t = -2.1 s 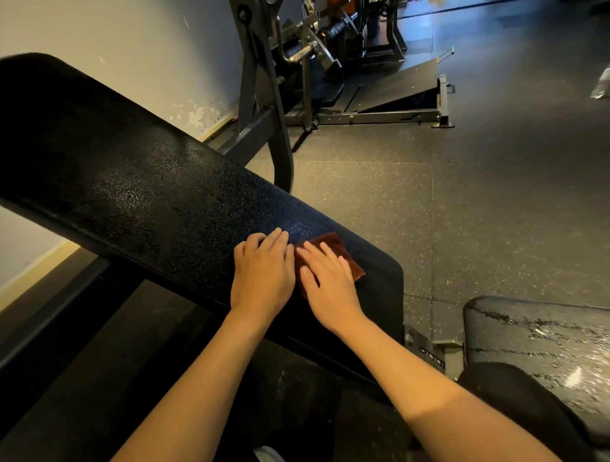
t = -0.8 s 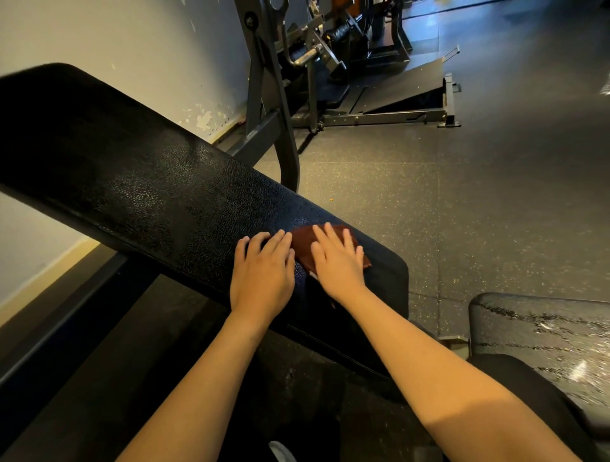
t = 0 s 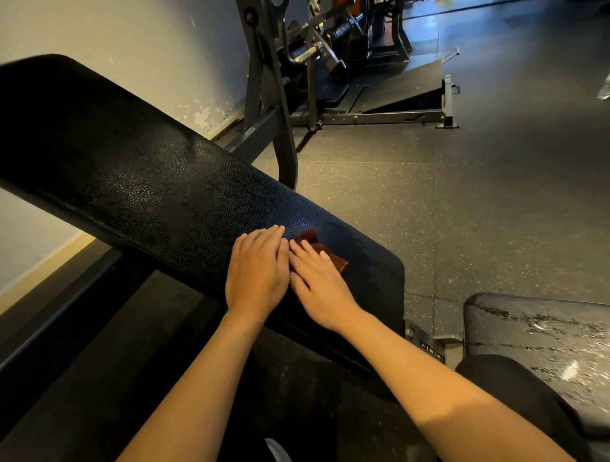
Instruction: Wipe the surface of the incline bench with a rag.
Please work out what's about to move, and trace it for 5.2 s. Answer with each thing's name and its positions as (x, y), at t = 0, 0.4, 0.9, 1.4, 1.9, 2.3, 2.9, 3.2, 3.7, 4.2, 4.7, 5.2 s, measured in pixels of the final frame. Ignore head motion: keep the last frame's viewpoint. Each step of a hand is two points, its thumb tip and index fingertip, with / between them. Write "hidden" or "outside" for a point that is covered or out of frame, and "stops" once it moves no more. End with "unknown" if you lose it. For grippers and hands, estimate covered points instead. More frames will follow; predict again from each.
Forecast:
reddish-brown rag: (318, 253) (307, 238) (302, 210) (286, 189) (302, 200) (335, 235) (332, 245) (335, 258) (328, 284) (329, 288) (298, 262) (266, 222)
left hand: (282, 242)/(278, 229) (270, 233)/(266, 223) (277, 218)/(272, 201) (259, 183)/(254, 174) (276, 201)/(270, 190) (293, 229)/(290, 214) (299, 234)/(297, 221) (308, 270)/(305, 257) (298, 308)/(297, 283) (295, 304)/(294, 281) (262, 251)/(257, 236) (238, 245)/(234, 227)
right hand: (291, 270)/(286, 243) (283, 244)/(283, 222) (285, 213)/(284, 196) (268, 186)/(264, 174) (281, 201)/(277, 187) (322, 231)/(324, 220) (321, 245)/(321, 225) (323, 263)/(327, 243) (315, 289)/(317, 266) (313, 291)/(314, 268) (288, 264)/(286, 241) (250, 230)/(248, 209)

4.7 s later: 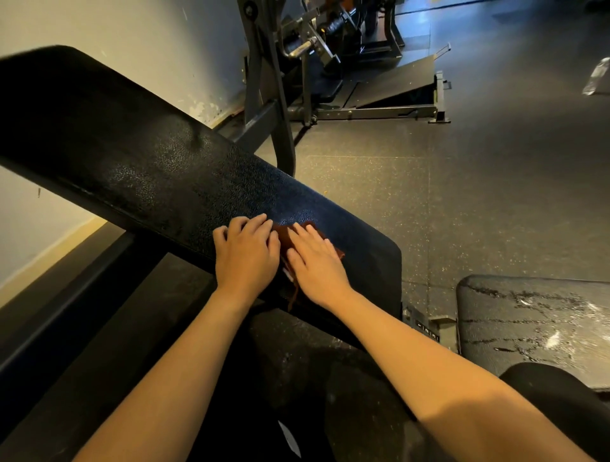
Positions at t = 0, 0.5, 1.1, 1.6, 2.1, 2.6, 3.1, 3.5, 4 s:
reddish-brown rag: (303, 245) (272, 208) (328, 271) (351, 294) (346, 302) (368, 324) (369, 334) (367, 315) (379, 343)
left hand: (270, 234)/(264, 221) (247, 228)/(242, 212) (289, 286)/(294, 273) (310, 305)/(313, 281) (311, 307)/(319, 288) (326, 319)/(330, 297) (331, 319)/(332, 297) (327, 312)/(331, 293) (349, 320)/(350, 301)
right hand: (294, 246)/(292, 225) (258, 215)/(254, 196) (321, 284)/(318, 252) (338, 301)/(335, 278) (326, 333)/(320, 306) (348, 344)/(350, 324) (370, 339)/(358, 312) (336, 329)/(341, 294) (377, 345)/(378, 312)

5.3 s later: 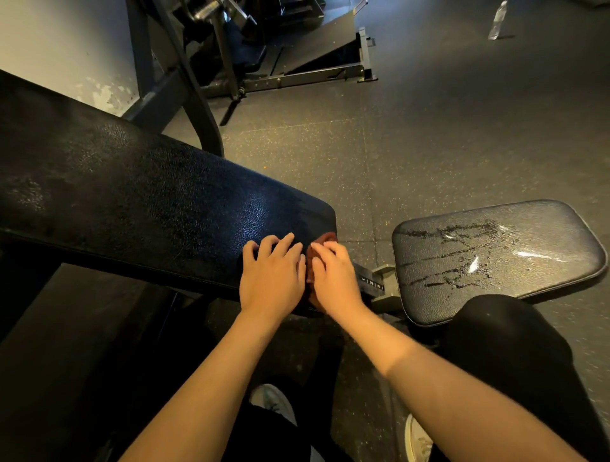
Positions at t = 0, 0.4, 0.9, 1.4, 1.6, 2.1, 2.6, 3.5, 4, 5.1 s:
reddish-brown rag: (321, 262) (313, 241) (310, 226) (302, 209) (285, 185) (273, 178) (272, 194) (325, 224) (329, 219) (325, 266)
left hand: (298, 257)/(294, 246) (296, 240)/(293, 233) (293, 233)/(288, 224) (274, 204)/(272, 194) (271, 195)/(266, 186) (256, 181)/(254, 179) (245, 185)/(239, 175) (306, 217)/(301, 211) (311, 217)/(306, 213) (302, 283)/(300, 266)
right hand: (319, 257)/(315, 243) (306, 259)/(299, 237) (303, 241)/(295, 223) (294, 205)/(288, 190) (279, 193)/(271, 179) (262, 183)/(256, 170) (274, 189)/(268, 178) (325, 227)/(322, 215) (325, 226)/(321, 214) (326, 257)/(318, 240)

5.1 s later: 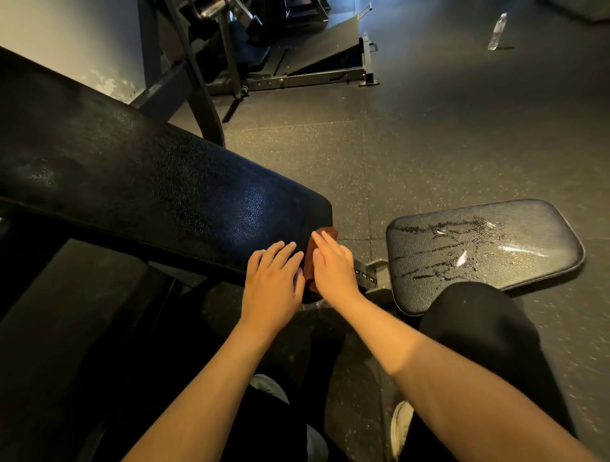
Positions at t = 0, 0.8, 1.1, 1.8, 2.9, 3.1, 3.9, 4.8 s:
reddish-brown rag: (320, 255) (299, 234) (313, 237) (307, 223) (256, 224) (234, 233) (294, 255) (313, 219)
left hand: (297, 270)/(296, 253) (282, 237)/(281, 229) (293, 248)/(288, 236) (280, 234)/(278, 225) (212, 242)/(214, 227) (200, 256)/(200, 235) (266, 265)/(265, 245) (296, 229)/(290, 222)
right hand: (321, 247)/(315, 230) (298, 235)/(290, 218) (310, 242)/(307, 227) (298, 224)/(296, 208) (249, 222)/(248, 204) (214, 244)/(217, 216) (288, 256)/(287, 233) (306, 223)/(306, 208)

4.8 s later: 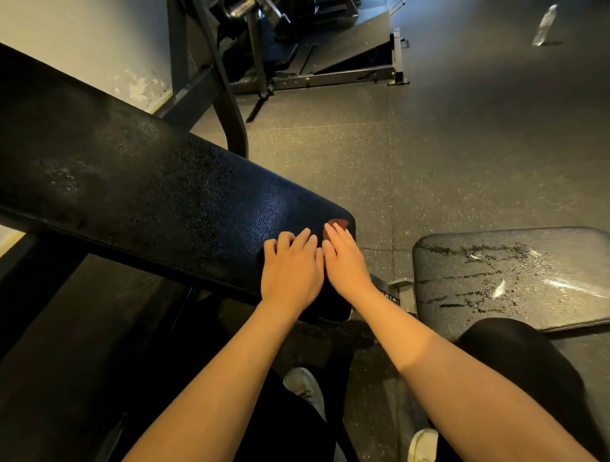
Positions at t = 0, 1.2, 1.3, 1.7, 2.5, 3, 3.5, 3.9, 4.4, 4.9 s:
reddish-brown rag: (335, 236) (407, 264) (403, 245) (420, 253) (421, 266) (423, 259) (424, 263) (426, 246) (425, 297) (431, 307)
left hand: (317, 249)/(311, 240) (398, 247)/(404, 239) (393, 233)/(396, 225) (417, 263)/(422, 252) (432, 286)/(438, 271) (428, 275)/(433, 261) (428, 278)/(436, 265) (428, 261)/(437, 249) (431, 318)/(436, 300) (436, 326)/(443, 305)
right hand: (329, 241)/(329, 224) (410, 261)/(404, 248) (417, 257)/(410, 246) (436, 264)/(433, 249) (435, 278)/(434, 263) (442, 274)/(439, 264) (440, 267)/(438, 255) (440, 269)/(436, 257) (443, 296)/(443, 277) (455, 319)/(455, 300)

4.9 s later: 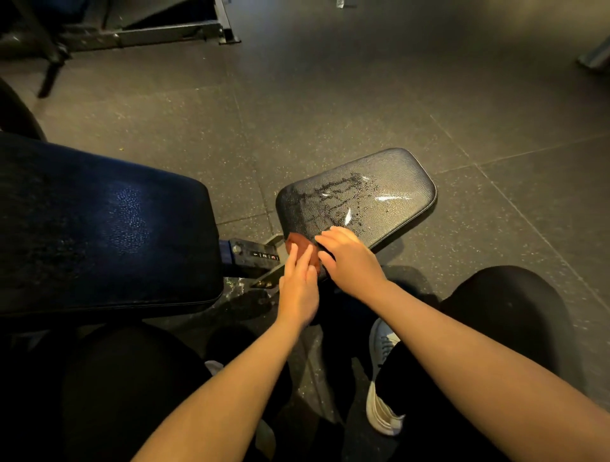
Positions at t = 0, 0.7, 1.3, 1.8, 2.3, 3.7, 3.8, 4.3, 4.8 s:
reddish-brown rag: (301, 251) (309, 266) (340, 244) (332, 252) (346, 245) (324, 245) (326, 252) (337, 228) (345, 215)
left hand: (309, 265)/(310, 245) (319, 280)/(315, 258) (309, 265)/(315, 244) (312, 263)/(312, 250) (314, 262)/(313, 252) (310, 253)/(313, 244) (310, 251)/(314, 244) (313, 238)/(313, 234) (309, 239)/(311, 231)
right hand: (322, 254)/(318, 237) (333, 266)/(333, 251) (355, 246)/(344, 233) (341, 265)/(336, 244) (353, 259)/(351, 240) (322, 266)/(325, 258) (329, 254)/(331, 251) (343, 233)/(334, 222) (353, 225)/(343, 204)

